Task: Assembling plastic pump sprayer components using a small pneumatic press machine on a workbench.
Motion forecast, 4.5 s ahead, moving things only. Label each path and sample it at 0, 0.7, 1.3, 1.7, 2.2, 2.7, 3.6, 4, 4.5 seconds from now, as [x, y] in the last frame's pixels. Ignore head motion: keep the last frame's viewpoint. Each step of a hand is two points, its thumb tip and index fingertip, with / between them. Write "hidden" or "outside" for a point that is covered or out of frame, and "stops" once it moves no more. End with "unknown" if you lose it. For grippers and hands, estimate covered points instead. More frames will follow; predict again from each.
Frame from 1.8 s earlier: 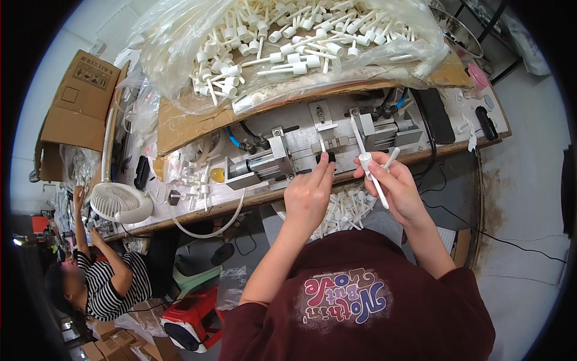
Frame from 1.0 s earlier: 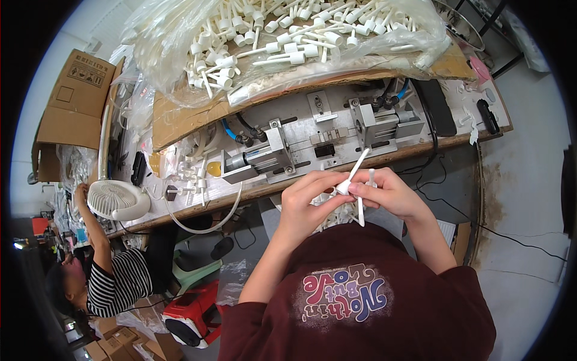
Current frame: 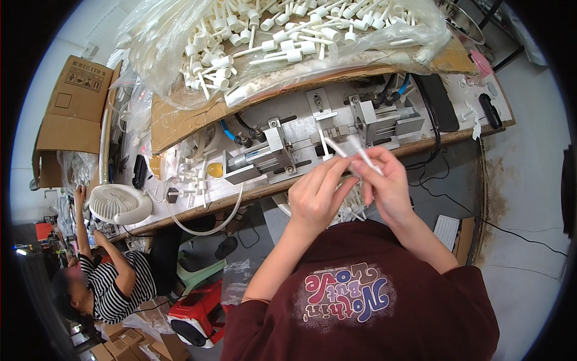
white pump stem: [339, 151] [320, 136] hidden hidden hidden hidden hidden hidden hidden
white pump stem: [366, 158] [376, 146] [324, 151] [321, 133] [324, 149] hidden hidden hidden hidden
white pump stem: hidden hidden hidden [315, 41] [342, 125] [320, 131] hidden hidden hidden
white pump stem: hidden hidden hidden hidden hidden [288, 57] [320, 130] [320, 128] hidden
white pump stem: hidden hidden hidden hidden hidden hidden hidden [328, 8] [332, 152]
white pump stem: hidden hidden hidden hidden hidden hidden hidden [346, 24] [364, 150]
white pump stem: hidden hidden hidden hidden hidden hidden hidden outside [366, 123]
left hand: [350, 177]/[345, 157] [330, 169]/[330, 155] [326, 176]/[326, 163] [328, 167]/[328, 154] [310, 133]/[302, 121] [302, 61]/[277, 58] [330, 167]/[329, 155] [332, 169]/[332, 154] [329, 167]/[323, 144]
right hand: [360, 161]/[357, 157] [378, 154]/[365, 154] [340, 98]/[335, 78] [317, 50]/[314, 34] [351, 151]/[349, 135] [334, 164]/[331, 158] [298, 40]/[293, 37] [342, 16]/[340, 13] [358, 139]/[352, 125]

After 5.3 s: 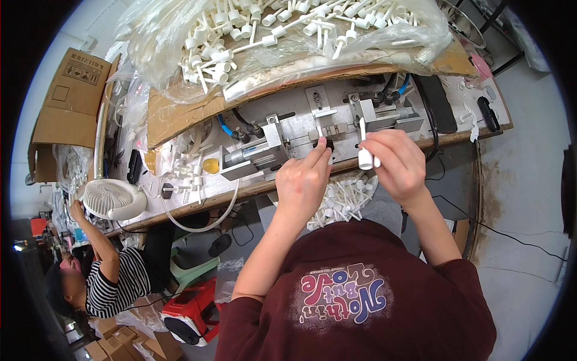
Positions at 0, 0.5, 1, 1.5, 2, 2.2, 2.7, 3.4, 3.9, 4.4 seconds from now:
white pump stem: [364, 149] [340, 160] [320, 133] [321, 138] hidden hidden hidden hidden hidden hidden
white pump stem: [376, 162] [354, 181] [372, 146] [364, 163] [320, 133] [320, 131] [322, 139] hidden hidden hidden
white pump stem: hidden hidden hidden hidden hidden hidden hidden [327, 17] [334, 16] [361, 102]
left hand: [328, 168]/[328, 150] [345, 182]/[338, 161] [330, 167]/[331, 154] [343, 180]/[343, 161] [328, 168]/[327, 153] [328, 166]/[327, 151] [323, 153]/[313, 136] [323, 165]/[321, 148] [328, 166]/[328, 153] [327, 171]/[323, 151]
right hand: [372, 156]/[370, 142] [354, 172]/[347, 153] [365, 148]/[365, 135] [361, 135]/[360, 160] [344, 38]/[344, 29] [332, 40]/[328, 35] [340, 28]/[346, 25] [325, 19]/[329, 7] [334, 35]/[329, 29] [345, 116]/[334, 110]

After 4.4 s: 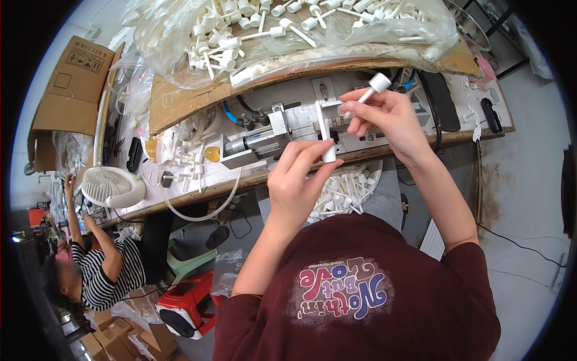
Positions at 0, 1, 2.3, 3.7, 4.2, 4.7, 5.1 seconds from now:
white pump stem: [368, 94] [329, 144] hidden hidden hidden hidden hidden
white pump stem: hidden hidden [286, 46] [327, 156] [326, 138] [324, 123] [325, 130]
white pump stem: hidden hidden hidden [345, 116] [362, 130] [365, 135] [338, 129]
left hand: [331, 162]/[328, 141] [278, 49]/[267, 31] [330, 161]/[331, 146] [322, 173]/[323, 147] [335, 164]/[327, 151] [333, 157]/[330, 147] [330, 166]/[331, 152]
right hand: [351, 107]/[340, 101] [339, 165]/[343, 152] [302, 44]/[305, 41] [356, 161]/[350, 149] [361, 155]/[366, 139] [361, 163]/[369, 147] [346, 159]/[346, 142]

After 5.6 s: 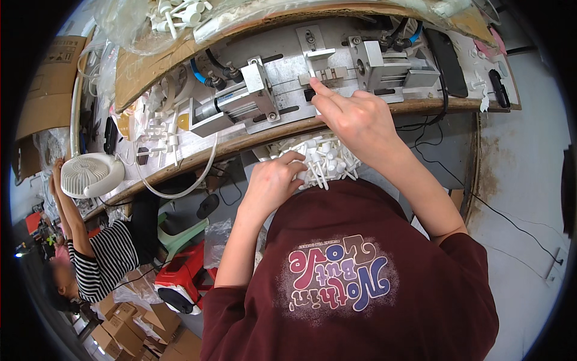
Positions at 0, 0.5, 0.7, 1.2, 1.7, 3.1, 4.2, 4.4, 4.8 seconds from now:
white pump stem: [311, 72] [315, 102] [332, 143] [321, 117] [311, 71] hidden hidden hidden hidden
white pump stem: hidden hidden [309, 161] [302, 146] hidden hidden hidden hidden hidden
left hand: [300, 183]/[303, 168] [323, 170]/[325, 163] [309, 170]/[314, 165] [300, 155]/[306, 137] [281, 172]/[282, 160] [287, 156]/[279, 145] [271, 176]/[256, 159] [291, 185]/[282, 163] [317, 180]/[321, 160]
right hand: [329, 114]/[330, 110] [321, 130]/[323, 112] [331, 168]/[334, 148] [333, 152]/[331, 138] [329, 115]/[328, 109] [343, 160]/[347, 129] [350, 187]/[355, 160] [395, 334]/[397, 310] unknown

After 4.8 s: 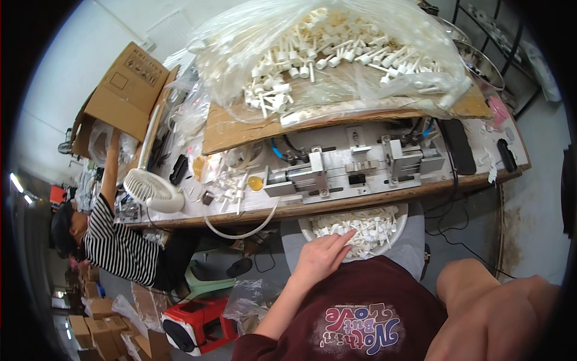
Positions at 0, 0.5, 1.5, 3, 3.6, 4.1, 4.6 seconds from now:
white pump stem: hidden hidden hidden [303, 91] [353, 176] [353, 165] [355, 166]
white pump stem: hidden hidden hidden [366, 89] [373, 84] [382, 129] [377, 172]
left hand: [349, 247]/[354, 231] [345, 243]/[353, 228] [265, 136]/[258, 117] [309, 100]/[302, 95] [356, 204]/[356, 188] [359, 198]/[360, 185] [356, 185]/[354, 177]

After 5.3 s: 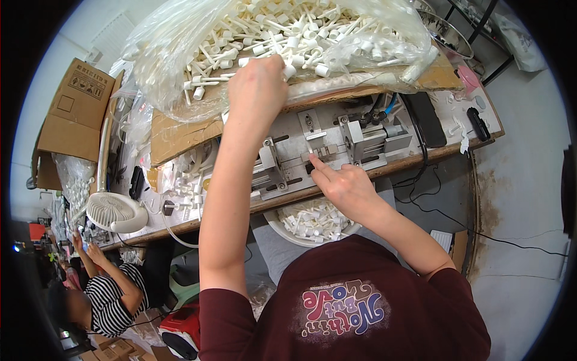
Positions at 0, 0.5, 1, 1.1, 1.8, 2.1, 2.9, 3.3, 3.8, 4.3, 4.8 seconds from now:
white pump stem: [310, 149] [315, 181] hidden hidden hidden hidden hidden hidden hidden hidden hidden
white pump stem: [287, 70] [280, 131] [311, 150] [311, 150] hidden hidden hidden hidden hidden hidden hidden
white pump stem: hidden hidden [306, 66] [317, 54] [299, 171] [310, 168] [313, 158] hidden hidden hidden hidden
white pump stem: hidden hidden hidden hidden [345, 171] [366, 172] [343, 175] [311, 156] [311, 150] [309, 150] [312, 166]
white pump stem: hidden hidden hidden hidden [297, 69] [297, 69] [297, 69] [297, 69] [298, 69] [319, 67] [327, 67]
left hand: [277, 78]/[276, 67] [298, 156]/[290, 138] [322, 185]/[319, 173] [322, 184]/[320, 173] [326, 186]/[326, 164] [321, 194]/[320, 175] [330, 196]/[329, 176] [320, 193]/[318, 173] [319, 186]/[319, 171] [323, 186]/[319, 166] [322, 189]/[316, 173]
right hand: [327, 184]/[323, 177] [301, 63]/[290, 48] [308, 49]/[296, 43] [323, 38]/[317, 30] [325, 161]/[318, 152] [343, 171]/[336, 160] [333, 199]/[350, 195] [317, 180]/[325, 165] [318, 65]/[306, 51] [320, 78]/[330, 66] [326, 78]/[331, 60]

